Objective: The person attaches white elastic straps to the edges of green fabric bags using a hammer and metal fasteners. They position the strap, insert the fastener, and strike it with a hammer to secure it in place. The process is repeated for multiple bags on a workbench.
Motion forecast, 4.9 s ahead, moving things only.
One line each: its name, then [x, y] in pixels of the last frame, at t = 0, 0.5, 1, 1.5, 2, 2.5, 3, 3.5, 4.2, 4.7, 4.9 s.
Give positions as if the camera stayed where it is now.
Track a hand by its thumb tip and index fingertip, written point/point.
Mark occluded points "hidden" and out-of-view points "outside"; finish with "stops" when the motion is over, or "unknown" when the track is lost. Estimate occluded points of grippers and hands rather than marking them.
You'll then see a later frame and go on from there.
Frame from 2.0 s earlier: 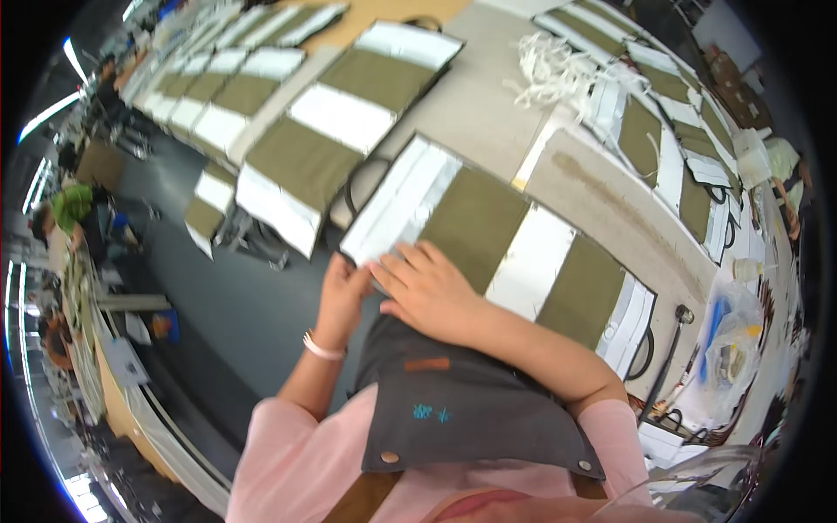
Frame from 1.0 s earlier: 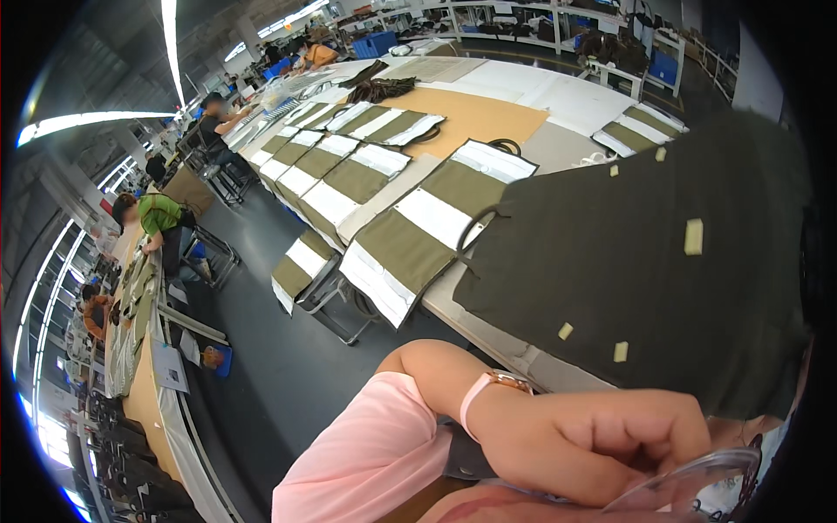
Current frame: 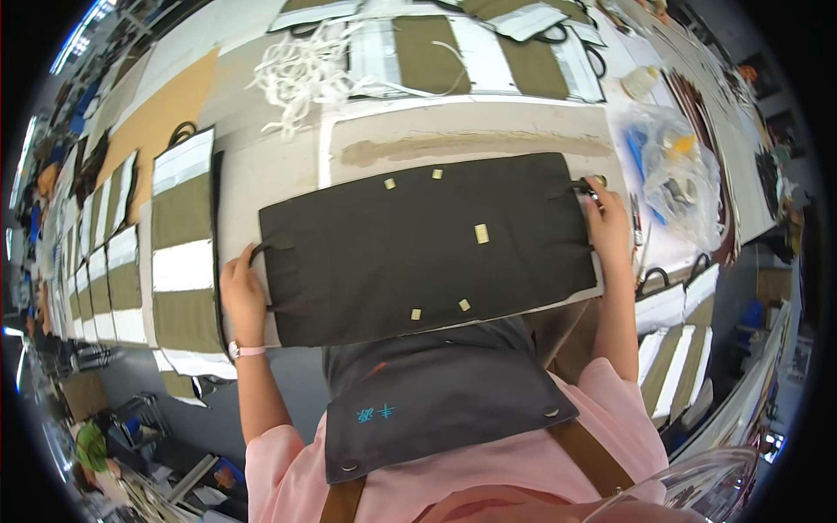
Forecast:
olive and white bag panel with black handles: [426, 245] [408, 257] [408, 259] [411, 261] [404, 271] [409, 237] stops
tangled bundle of white straps: [303, 73] [303, 73] [303, 73] [303, 73] [303, 73] [303, 73] [303, 73] [326, 81] [238, 122] [289, 80] [287, 98]
single white strap: hidden hidden hidden hidden hidden hidden hidden [420, 57] [537, 46] [572, 235] [589, 230]
left hand: [247, 274]/[250, 246] [261, 257]/[255, 229] [312, 248]/[294, 213] [243, 272]/[243, 251] [177, 269]/[165, 258] [223, 288]/[234, 282] [292, 86]/[290, 72] [344, 130]/[332, 88] [224, 166]/[213, 126] [308, 112]/[285, 80] [294, 136]/[289, 111]
right hand: [589, 200]/[588, 178] [548, 205]/[557, 179] [473, 205]/[506, 167] [571, 216]/[570, 194] [623, 182]/[624, 171] [604, 221]/[590, 216] [400, 81]/[407, 83] [417, 82]/[422, 86] [551, 51]/[551, 55] [575, 236]/[576, 241] [587, 227]/[588, 235]

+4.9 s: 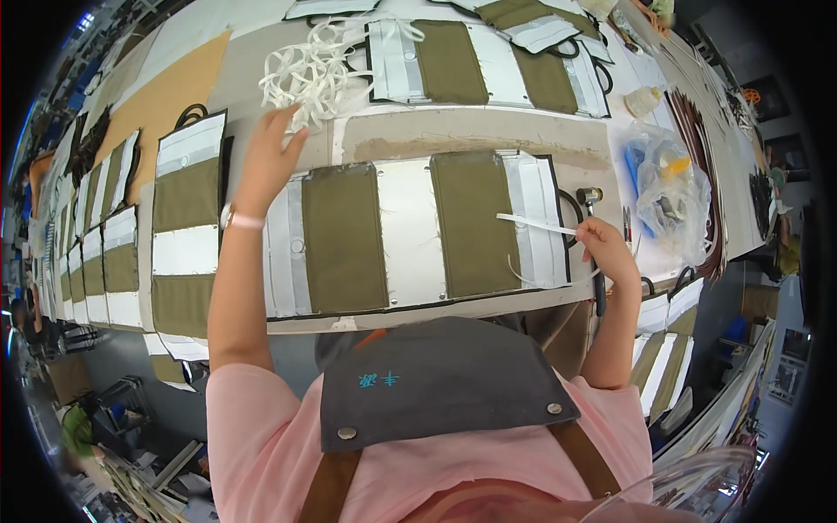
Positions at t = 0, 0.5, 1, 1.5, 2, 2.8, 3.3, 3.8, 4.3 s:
olive and white bag panel with black handles: [411, 233] [417, 256] [414, 242] stops
single white strap: [579, 235] [591, 250] [440, 262] [393, 206] [353, 195] [377, 202] [386, 195] [390, 193] [394, 196]
left hand: [302, 131]/[299, 105] [237, 270]/[244, 243] [365, 282]/[371, 274] [321, 240]/[322, 237] [271, 224]/[270, 218] [303, 243]/[293, 210] [305, 239]/[292, 209] [309, 236]/[301, 206] [322, 238]/[307, 202]
right hand: [577, 233]/[577, 239] [588, 246]/[586, 250] [430, 266]/[433, 262] [338, 234]/[335, 220] [297, 210]/[307, 212] [306, 206]/[316, 208] [337, 206]/[325, 201] [340, 208]/[325, 201] [340, 211]/[332, 209]

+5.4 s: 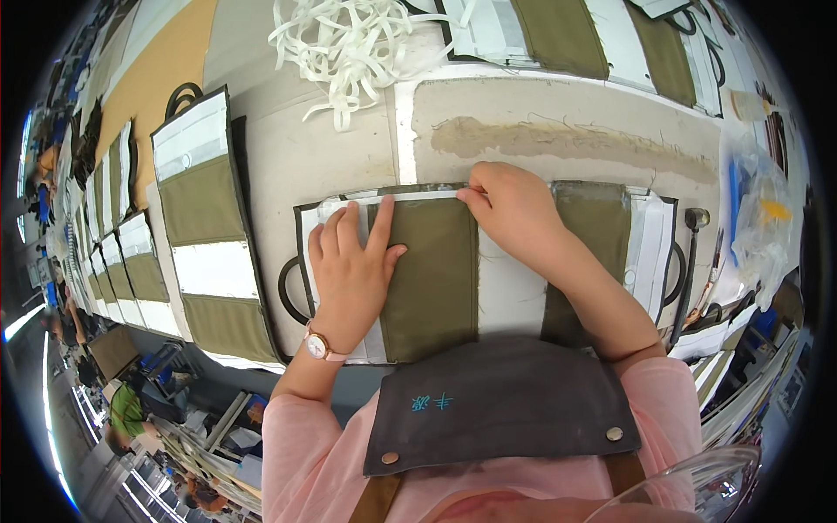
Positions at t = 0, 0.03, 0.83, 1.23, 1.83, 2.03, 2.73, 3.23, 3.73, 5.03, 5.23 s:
single white strap: [494, 197] [495, 198] [497, 197] [495, 195] [507, 187] [504, 201] [507, 186] stops
left hand: [396, 246]/[386, 199] [398, 246]/[388, 199] [443, 254]/[420, 195] [433, 249]/[416, 195] [451, 252]/[426, 192] [450, 249]/[422, 190] [453, 247]/[427, 191] [451, 244]/[430, 192] [478, 246]/[472, 192] [500, 248]/[483, 192] [533, 238]/[543, 193]
right hand: [464, 193]/[483, 197] [464, 192]/[482, 197] [461, 192]/[479, 196] [459, 192]/[474, 194] [515, 191]/[529, 196] [511, 202]/[526, 205] [516, 190]/[533, 196] [515, 188]/[533, 192] [512, 189]/[527, 191] [568, 188]/[581, 196] [570, 187]/[585, 196]

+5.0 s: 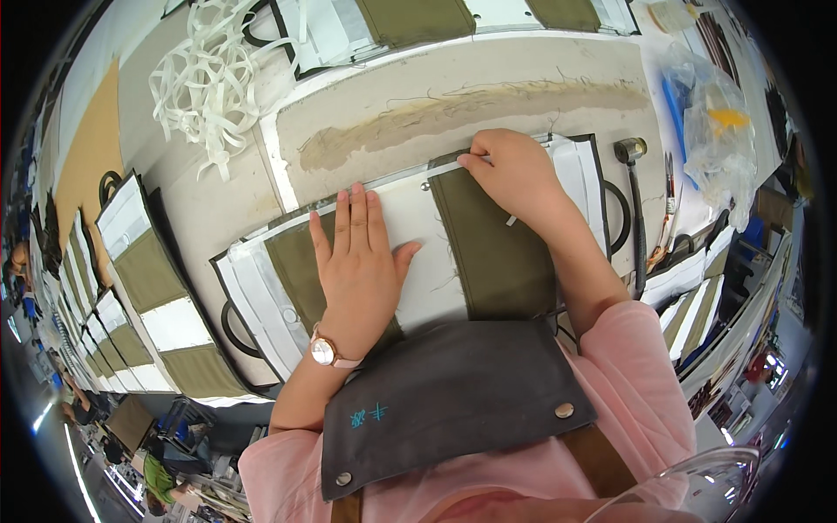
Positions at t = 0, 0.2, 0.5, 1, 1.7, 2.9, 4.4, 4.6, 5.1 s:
olive and white bag panel with black handles: [413, 256] [413, 256] [413, 256] [413, 256] [413, 256] [413, 256] [429, 298] [396, 316] [349, 304]
single white strap: [390, 187] [391, 185] [393, 185] [392, 181] [395, 182] [412, 180] [408, 207] stops
left hand: [406, 242]/[369, 194] [435, 223]/[427, 176] [441, 220]/[441, 175] [453, 220]/[458, 166] [483, 212]/[496, 158] [541, 135]/[543, 135] [277, 300]/[261, 278] [289, 300]/[269, 274] [296, 305]/[269, 276]
right hand: [463, 160]/[482, 163] [464, 158]/[485, 163] [523, 156]/[533, 158] [514, 149]/[529, 154] [552, 146]/[564, 152] [546, 173]/[549, 147] [512, 159]/[511, 129] [311, 253]/[294, 238] [285, 264]/[268, 260]

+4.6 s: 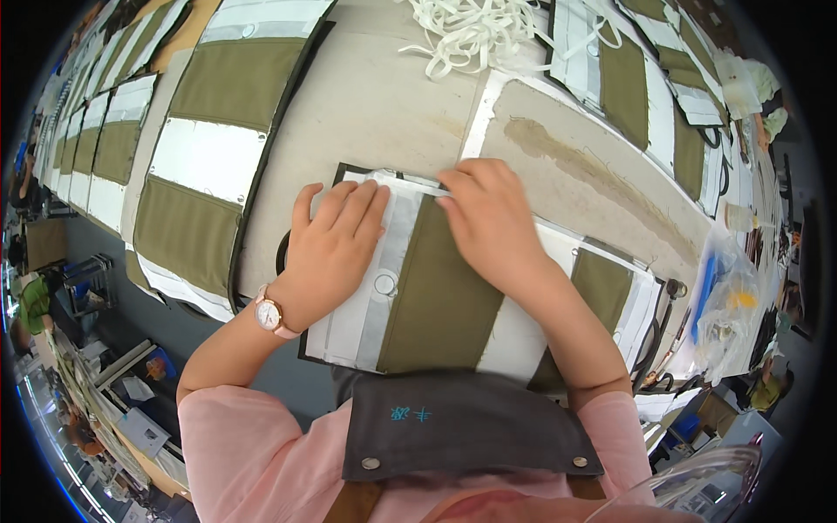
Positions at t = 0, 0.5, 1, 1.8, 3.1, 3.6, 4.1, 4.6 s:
olive and white bag panel with black handles: [534, 303] [511, 267] [505, 271] [505, 271] [518, 271] [522, 272] [530, 283] [530, 283]
left hand: [368, 230]/[383, 188] [373, 240]/[381, 190] [374, 238]/[377, 199] [370, 227]/[371, 197] [337, 193]/[356, 171] [333, 207]/[345, 182] [367, 248]/[379, 192] [360, 234]/[369, 180]
right hand: [446, 202]/[444, 177] [403, 193]/[393, 176] [390, 193]/[387, 185] [387, 180]/[388, 172] [394, 205]/[376, 184] [386, 210]/[372, 185] [412, 197]/[395, 180] [406, 214]/[395, 191]

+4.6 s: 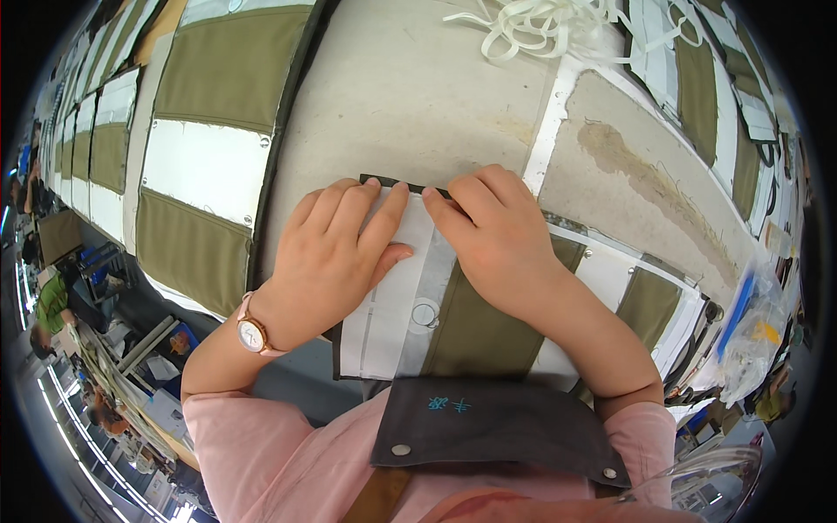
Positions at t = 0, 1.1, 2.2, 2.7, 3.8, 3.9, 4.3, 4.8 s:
left hand: [398, 250]/[408, 188] [381, 195]/[379, 188] [362, 193]/[370, 187] [348, 192]/[368, 186] [357, 189]/[366, 181] [357, 190]/[369, 181] [343, 178]/[356, 170] [341, 175]/[358, 168]
right hand: [453, 229]/[441, 202] [433, 220]/[427, 204] [431, 220]/[429, 219] [431, 223]/[431, 222] [429, 226]/[432, 228] stops

